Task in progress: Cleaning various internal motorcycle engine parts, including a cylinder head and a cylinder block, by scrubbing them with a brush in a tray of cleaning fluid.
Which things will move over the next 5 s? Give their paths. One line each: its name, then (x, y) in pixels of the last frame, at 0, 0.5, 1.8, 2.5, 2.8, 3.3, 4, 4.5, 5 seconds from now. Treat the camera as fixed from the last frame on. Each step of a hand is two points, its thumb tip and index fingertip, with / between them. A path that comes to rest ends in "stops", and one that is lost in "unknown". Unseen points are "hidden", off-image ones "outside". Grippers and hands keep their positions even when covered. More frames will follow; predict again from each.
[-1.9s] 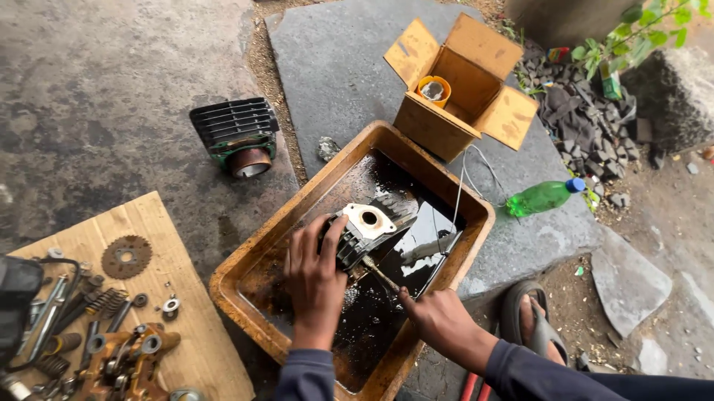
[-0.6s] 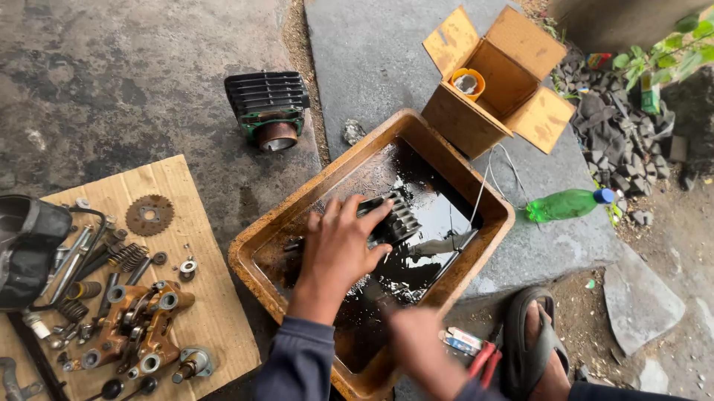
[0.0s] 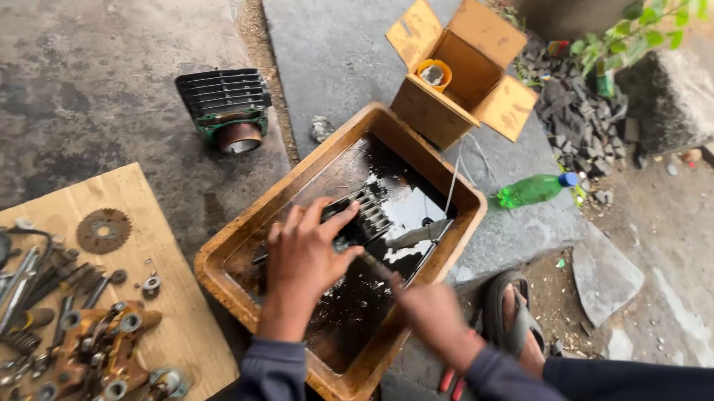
finned metal cylinder head: (348, 223) (333, 217) (344, 214) (342, 215) (344, 214) (347, 219) (348, 218) (342, 214) (343, 215)
dirty toothbrush: (382, 272) (355, 268) (366, 259) (357, 257) (367, 246) (370, 248) (338, 294) (332, 310) (343, 291)
left hand: (360, 252)/(358, 202) (347, 205)/(334, 163) (355, 211)/(346, 170) stops
right hand: (407, 296)/(398, 270) (385, 309)/(371, 279) (399, 286)/(383, 265) (364, 280)/(352, 256) (388, 271)/(377, 252) (396, 273)/(379, 251) (344, 322)/(346, 292) (382, 275)/(361, 280) (348, 295)/(357, 307)

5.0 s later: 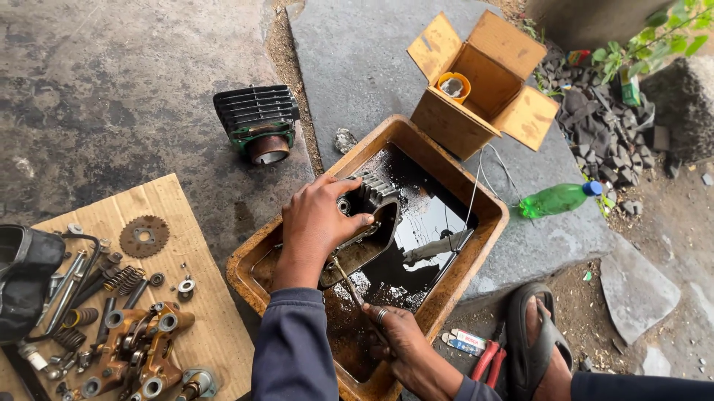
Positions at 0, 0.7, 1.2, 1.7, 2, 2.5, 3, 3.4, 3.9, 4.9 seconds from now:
finned metal cylinder head: (359, 226) (361, 226) (370, 244) (364, 237) (344, 230) (332, 239) stops
dirty toothbrush: (359, 301) (385, 285) (391, 292) (456, 264) (451, 270) (449, 245) (373, 284) (367, 302) (358, 318) (329, 308)
left hand: (371, 221)/(357, 183) (387, 256)/(357, 180) (356, 287)/(314, 229) (352, 268)/(311, 237) (357, 244)/(321, 214) (352, 265)/(335, 224) (349, 257)/(331, 225) (348, 259)/(332, 230) stops
right hand: (364, 305)/(373, 317) (414, 313)/(397, 285) (429, 340)/(415, 302) (480, 289)/(472, 268) (471, 297)/(464, 275) (459, 270)/(455, 258) (400, 322)/(381, 285) (393, 327)/(373, 299) (381, 344)/(361, 317) (361, 342)/(333, 301)

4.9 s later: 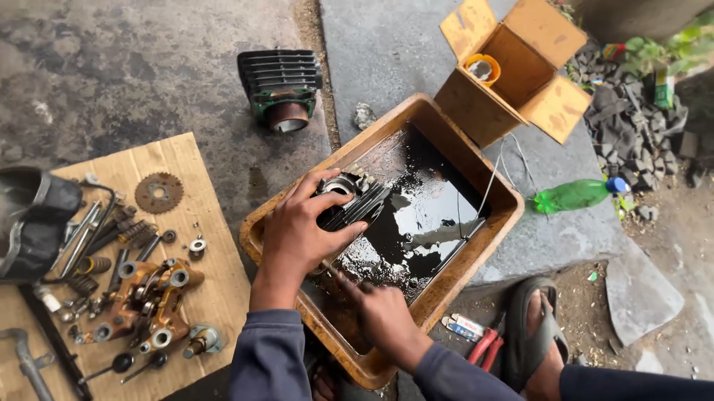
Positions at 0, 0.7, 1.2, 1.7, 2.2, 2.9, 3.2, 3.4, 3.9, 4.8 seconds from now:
finned metal cylinder head: (346, 207) (343, 208) (393, 225) (390, 225) (392, 226) (397, 225) (399, 224) (401, 225) (407, 231) (398, 231)
dirty toothbrush: (336, 274) (331, 265) (383, 293) (374, 287) (378, 299) (381, 299) (367, 307) (357, 303) stops
left hand: (363, 227)/(347, 200) (364, 225)/(349, 196) (406, 240)/(401, 217) (409, 240)/(397, 216) (405, 236)/(398, 212) (411, 237)/(400, 212) (413, 239)/(403, 215) (414, 242)/(404, 218) (411, 249)/(407, 225) (411, 252)/(399, 227)
right hand: (363, 310)/(341, 268) (344, 287)/(328, 256) (385, 298)/(378, 277) (401, 320)/(381, 282) (410, 335)/(389, 299) (397, 319)/(394, 310) (376, 333)/(369, 307) (359, 312)/(358, 298) (373, 340)/(361, 305) (397, 332)/(396, 330)

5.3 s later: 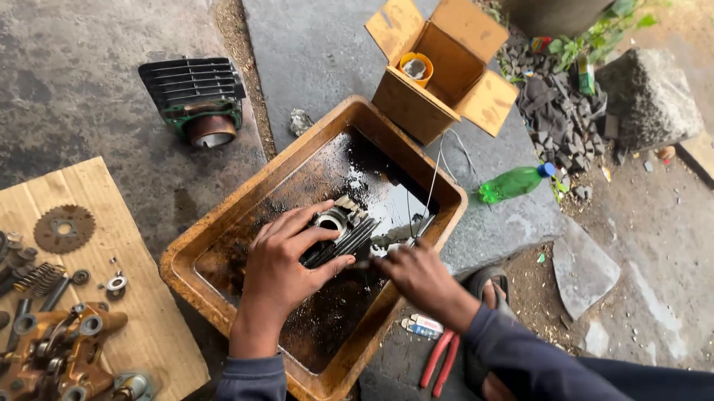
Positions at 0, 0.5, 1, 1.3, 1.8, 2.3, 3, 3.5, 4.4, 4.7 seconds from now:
finned metal cylinder head: (334, 241) (327, 246) (328, 230) (333, 227) (333, 237) (341, 241) (355, 242) (344, 245) (340, 237) (330, 238)
dirty toothbrush: (366, 264) (370, 265) (374, 266) (373, 267) (383, 249) hidden hidden (399, 246) (403, 253) (399, 247)
left hand: (349, 262)/(336, 236) (345, 250)/(333, 234) (350, 235)/(333, 222) (355, 237)/(339, 224) (354, 247)/(339, 234) (361, 256)/(344, 239) (372, 254)/(354, 238) (361, 256)/(341, 239) (364, 248)/(345, 233) (364, 316)/(279, 243)
right hand: (396, 270)/(375, 256) (374, 262)/(363, 240) (405, 270)/(407, 263) (392, 265)/(410, 263) (392, 247)/(403, 238) (394, 247)/(396, 243) (394, 256)/(396, 248) (403, 243)/(406, 232) (408, 253)/(421, 251) (409, 249)/(425, 246)

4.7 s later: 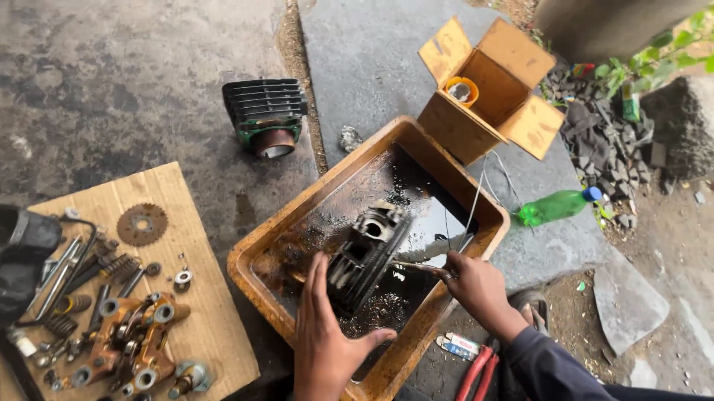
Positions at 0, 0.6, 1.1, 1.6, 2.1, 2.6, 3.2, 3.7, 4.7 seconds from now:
finned metal cylinder head: (365, 254) (367, 237) (351, 241) (351, 239) (352, 223) (364, 222) stops
dirty toothbrush: (424, 268) (391, 303) (362, 300) (329, 341) (371, 287) (375, 279) (367, 295) (373, 290) (346, 302)
left hand: (395, 332)/(318, 256) (370, 274)/(344, 208) (374, 260)/(361, 206) (377, 252)/(360, 207) (383, 234)/(368, 192) (394, 231)/(380, 188) (395, 231)/(379, 187) (393, 231)/(375, 189) (379, 226)/(373, 186)
right hand: (435, 271)/(451, 269) (401, 305)/(413, 301) (409, 321)/(374, 287) (343, 368)/(335, 352) (409, 317)/(383, 285) (410, 300)/(386, 276) (395, 316)/(380, 301) (402, 309)/(389, 292) (384, 326)/(362, 305)

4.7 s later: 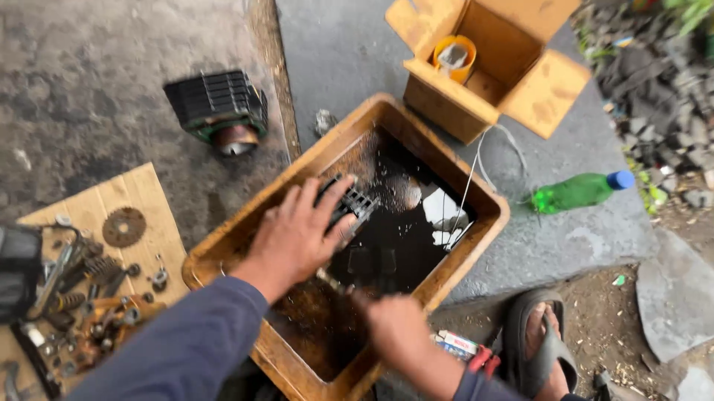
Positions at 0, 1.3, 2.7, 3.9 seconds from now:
dirty toothbrush: (343, 288) (360, 266) (379, 245) (367, 244)
left hand: (350, 221)/(347, 175) (350, 195)/(332, 160) (352, 199)/(337, 164) (352, 201)/(341, 164)
right hand: (381, 316)/(360, 293) (365, 305)/(368, 280) (393, 265)/(388, 255) (412, 266)/(388, 240)

